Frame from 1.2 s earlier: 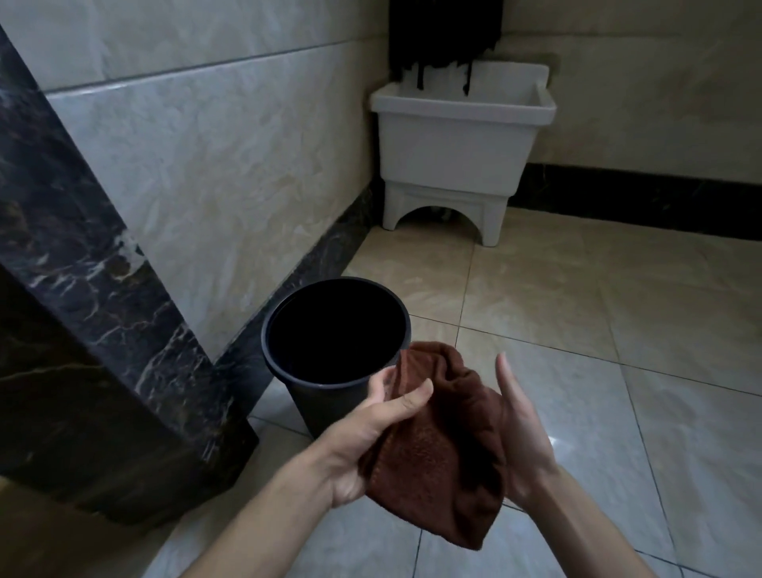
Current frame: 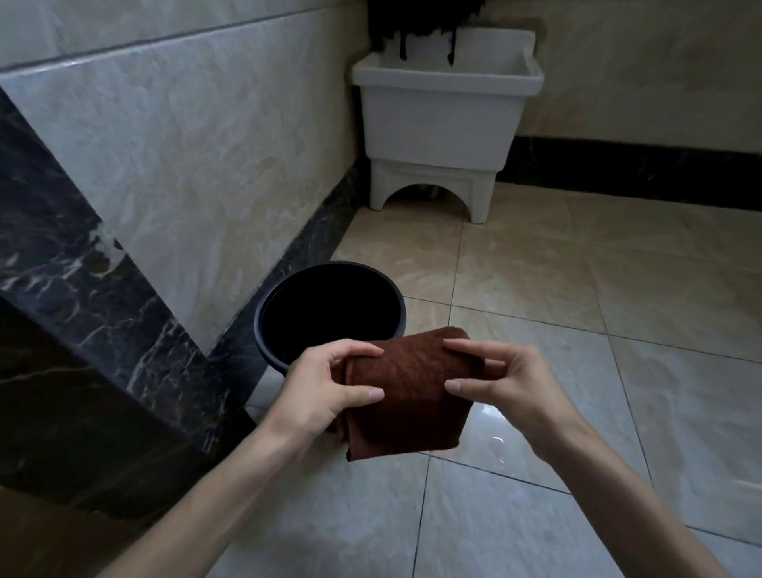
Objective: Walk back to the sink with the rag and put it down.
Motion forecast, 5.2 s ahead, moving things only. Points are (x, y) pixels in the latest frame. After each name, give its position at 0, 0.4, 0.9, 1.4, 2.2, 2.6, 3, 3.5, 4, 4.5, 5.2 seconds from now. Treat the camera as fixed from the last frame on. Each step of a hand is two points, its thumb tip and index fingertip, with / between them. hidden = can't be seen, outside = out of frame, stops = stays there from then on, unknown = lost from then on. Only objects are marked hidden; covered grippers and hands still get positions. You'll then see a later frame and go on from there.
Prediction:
brown rag: (407, 393) (407, 289) hidden hidden hidden hidden hidden hidden hidden hidden hidden
left hand: (387, 397)/(384, 352) (379, 283)/(368, 239) unknown
right hand: (446, 394)/(442, 345) (453, 290)/(447, 258) unknown

